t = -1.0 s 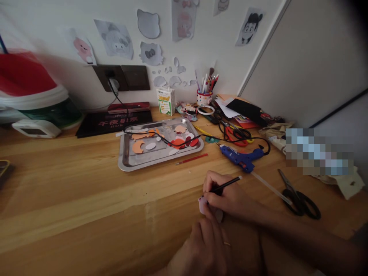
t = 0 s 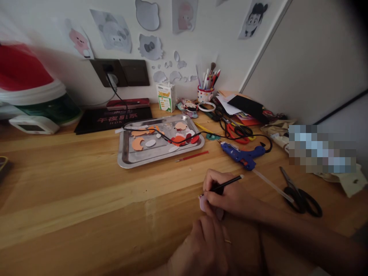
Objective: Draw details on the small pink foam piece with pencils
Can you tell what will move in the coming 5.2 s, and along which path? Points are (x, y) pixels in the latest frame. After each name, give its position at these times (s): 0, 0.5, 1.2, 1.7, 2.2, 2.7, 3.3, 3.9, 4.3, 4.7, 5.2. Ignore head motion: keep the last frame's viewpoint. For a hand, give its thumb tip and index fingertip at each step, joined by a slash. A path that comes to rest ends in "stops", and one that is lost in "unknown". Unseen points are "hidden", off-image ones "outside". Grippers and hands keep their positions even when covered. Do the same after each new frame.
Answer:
small pink foam figure: (209, 206) (209, 205) (209, 205) (210, 206) (209, 205) (209, 204) (208, 204) (208, 204) (197, 198) (192, 187) (190, 186)
black pencil: (223, 185) (223, 185) (223, 185) (223, 185) (226, 186) (224, 188) (232, 177) (237, 172) (228, 177) (217, 170) (217, 170)
red pencil: (193, 156) (193, 156) (193, 156) (193, 156) (193, 156) (193, 156) (193, 156) (193, 156) (193, 156) (193, 156) (186, 161)
left hand: (217, 235)/(216, 214) (217, 235)/(217, 214) (218, 237)/(217, 216) (218, 234)/(216, 216) (220, 236)/(217, 214) (223, 235)/(219, 214) (220, 233)/(223, 212) (219, 238)/(220, 218) (208, 221)/(205, 209) (196, 207)/(200, 194) (192, 210)/(198, 195)
right hand: (206, 195)/(209, 194) (206, 194)/(209, 193) (207, 196)/(209, 195) (207, 196)/(210, 196) (208, 195)/(213, 196) (208, 198)/(212, 198) (214, 182)/(219, 185) (226, 171)/(215, 166) (221, 172)/(211, 169) (216, 164)/(208, 160) (195, 158)/(194, 163)

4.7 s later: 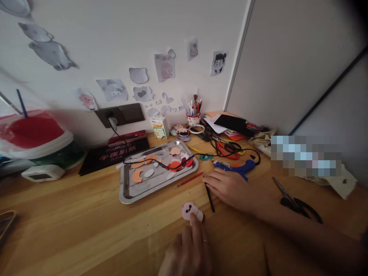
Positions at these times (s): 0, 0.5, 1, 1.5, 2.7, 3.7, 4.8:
red pencil: (190, 179) (183, 186) (217, 191) (214, 183) (222, 189) (214, 200) (215, 201)
left hand: (197, 235)/(200, 220) (193, 240)/(198, 221) (196, 245)/(198, 225) (194, 230)/(194, 220) (176, 202)/(182, 197) (188, 238)/(195, 224) (190, 239)/(195, 226)
right hand: (210, 185)/(203, 182) (190, 182)/(190, 186) (207, 188)/(203, 191) (210, 180)/(210, 192) (208, 194)/(210, 195) (202, 209)/(199, 210) (205, 210)/(204, 211)

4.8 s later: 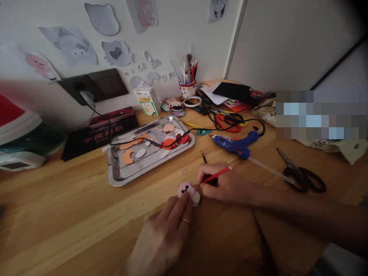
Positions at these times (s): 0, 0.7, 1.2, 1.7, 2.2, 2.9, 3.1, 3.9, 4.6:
left hand: (187, 218)/(193, 203) (187, 218)/(194, 201) (187, 218)/(193, 201) (188, 217)/(194, 203) (186, 212)/(191, 199) (188, 215)/(192, 200) (187, 214)/(193, 199) (187, 214)/(192, 199) (173, 203)/(185, 195)

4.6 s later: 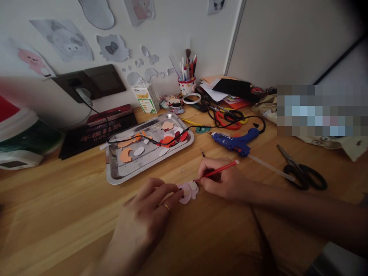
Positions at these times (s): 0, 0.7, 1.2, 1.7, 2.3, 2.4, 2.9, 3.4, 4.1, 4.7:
left hand: (172, 201)/(183, 193) (189, 199)/(194, 193) (189, 199)/(195, 193) (188, 199)/(195, 193) (188, 199)/(195, 193) (188, 199)/(195, 193) (188, 199)/(196, 192) (189, 200)/(197, 192) (180, 193)/(190, 192) (184, 194)/(192, 194)

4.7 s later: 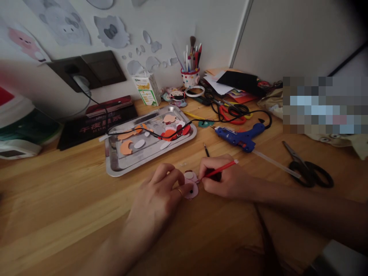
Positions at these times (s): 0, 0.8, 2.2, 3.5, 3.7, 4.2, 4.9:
red pencil: (219, 169) (220, 170) (221, 170) (225, 160) (224, 160) (220, 168) (219, 169)
left hand: (185, 188)/(194, 188) (185, 188)/(197, 185) (184, 189)/(194, 187) (170, 191)/(187, 180) (181, 189)/(190, 181) (191, 187)/(191, 181) (190, 188)/(191, 181)
right hand: (204, 180)/(203, 182) (206, 181)/(206, 185) (206, 182)/(206, 185) (208, 167)/(206, 170) (208, 169)/(205, 171) (206, 176)/(204, 178) (206, 176)/(204, 178)

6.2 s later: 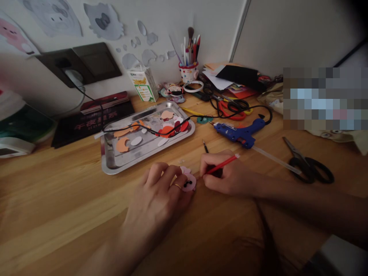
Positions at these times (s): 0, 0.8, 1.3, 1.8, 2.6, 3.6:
left hand: (187, 185)/(188, 177) (178, 188)/(189, 181) (181, 187)/(188, 180) stops

